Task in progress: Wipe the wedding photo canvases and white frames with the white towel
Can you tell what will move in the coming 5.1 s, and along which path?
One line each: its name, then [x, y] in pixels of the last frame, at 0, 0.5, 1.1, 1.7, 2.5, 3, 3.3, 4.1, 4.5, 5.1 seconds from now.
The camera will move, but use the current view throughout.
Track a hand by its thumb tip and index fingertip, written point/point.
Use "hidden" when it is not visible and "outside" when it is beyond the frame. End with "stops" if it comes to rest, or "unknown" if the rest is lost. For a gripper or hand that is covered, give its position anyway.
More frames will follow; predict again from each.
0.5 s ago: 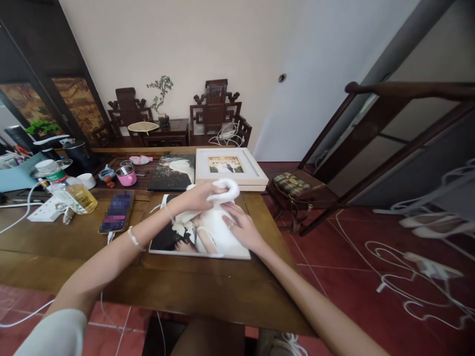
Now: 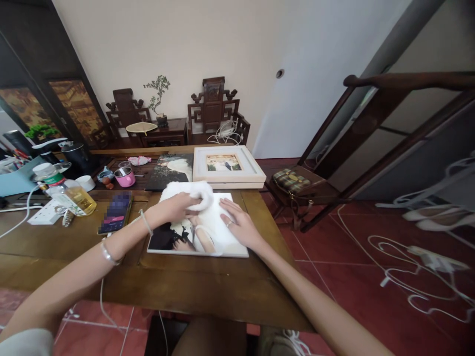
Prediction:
white towel: [186, 196] [170, 221] [168, 196] [170, 246] [163, 223] [169, 215] [168, 202] [168, 203] [165, 248] [161, 216]
left hand: [184, 210]/[197, 211] [162, 247]/[188, 243] [160, 215]/[182, 210] [151, 272]/[183, 271] [148, 247]/[178, 244] [156, 235]/[182, 232] [159, 221]/[181, 217] [161, 222]/[184, 216] [153, 279]/[184, 271] [152, 240]/[178, 233]

